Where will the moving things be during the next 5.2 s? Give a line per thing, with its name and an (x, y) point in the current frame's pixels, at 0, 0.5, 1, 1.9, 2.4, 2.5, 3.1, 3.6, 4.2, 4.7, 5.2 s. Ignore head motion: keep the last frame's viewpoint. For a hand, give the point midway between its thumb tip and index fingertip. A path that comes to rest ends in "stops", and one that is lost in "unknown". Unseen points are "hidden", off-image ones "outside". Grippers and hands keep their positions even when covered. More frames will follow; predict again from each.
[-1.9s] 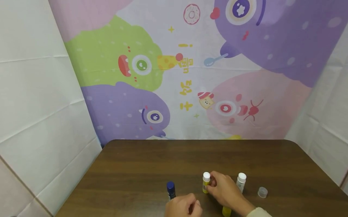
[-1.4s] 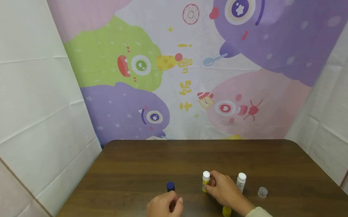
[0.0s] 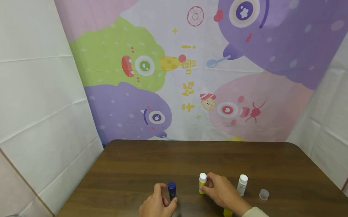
dark blue glue stick: (172, 195) (173, 195) (173, 195) (178, 198) (177, 201) (176, 201) (176, 201) (175, 202) (161, 191) (159, 190) (160, 187)
dark blue cap: (172, 186) (171, 187) (173, 187) (181, 189) (186, 196) (185, 195) (185, 196) (184, 199) (204, 179) (207, 178) (199, 181)
left hand: (170, 190) (173, 190) (174, 192) (179, 192) (181, 193) (182, 194) (177, 198) (176, 200) (163, 188) (159, 187) (166, 181)
right hand: (199, 181) (202, 179) (208, 178) (181, 190) (182, 195) (182, 194) (181, 194) (180, 197) (196, 178) (198, 176) (188, 179)

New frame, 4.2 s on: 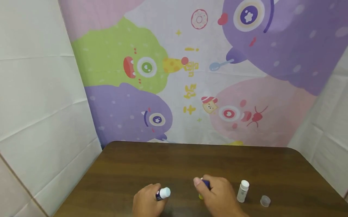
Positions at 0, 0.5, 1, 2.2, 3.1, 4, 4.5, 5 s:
dark blue glue stick: (161, 195) (159, 194) (159, 191) stops
dark blue cap: (206, 184) (209, 183) (200, 185) (188, 198) (183, 204) (179, 210) (178, 213) (177, 215)
left hand: (163, 192) (159, 191) (166, 185) (164, 179) (165, 180) (163, 180) stops
right hand: (197, 183) (199, 181) (188, 184) (179, 193) (177, 199) (173, 206) (171, 210) (170, 213)

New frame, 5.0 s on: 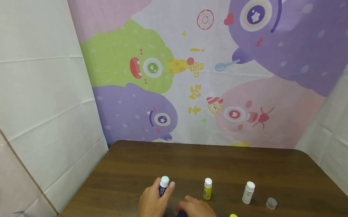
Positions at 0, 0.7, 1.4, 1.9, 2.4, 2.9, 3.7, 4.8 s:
dark blue glue stick: (163, 188) (164, 189) (172, 189) (172, 186) (168, 184) (168, 185) (170, 188) (170, 189)
left hand: (168, 182) (171, 181) (177, 182) (174, 181) (171, 178) (170, 180) (172, 184) (169, 183)
right hand: (175, 212) (171, 198) (172, 194) (172, 188) (174, 192) (175, 195) (174, 198) (178, 198)

